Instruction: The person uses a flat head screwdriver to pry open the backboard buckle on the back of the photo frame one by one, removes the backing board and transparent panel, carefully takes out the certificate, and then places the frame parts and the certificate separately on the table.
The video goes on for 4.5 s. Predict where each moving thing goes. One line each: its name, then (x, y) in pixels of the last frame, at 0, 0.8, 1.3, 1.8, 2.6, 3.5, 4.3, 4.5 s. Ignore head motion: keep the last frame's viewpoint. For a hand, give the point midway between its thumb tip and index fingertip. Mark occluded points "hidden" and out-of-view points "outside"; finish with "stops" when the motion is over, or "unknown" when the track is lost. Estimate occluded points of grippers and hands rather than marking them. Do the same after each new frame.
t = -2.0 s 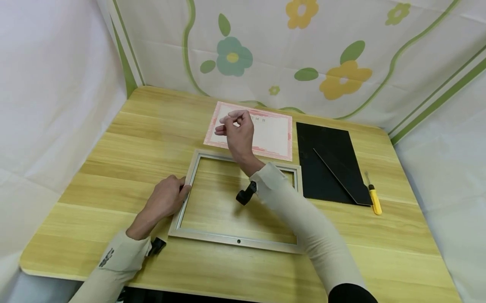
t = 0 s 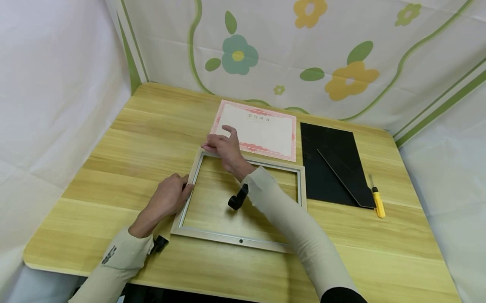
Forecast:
right hand: (214, 131) (217, 134) (214, 133) (206, 135) (204, 137) (204, 141) stops

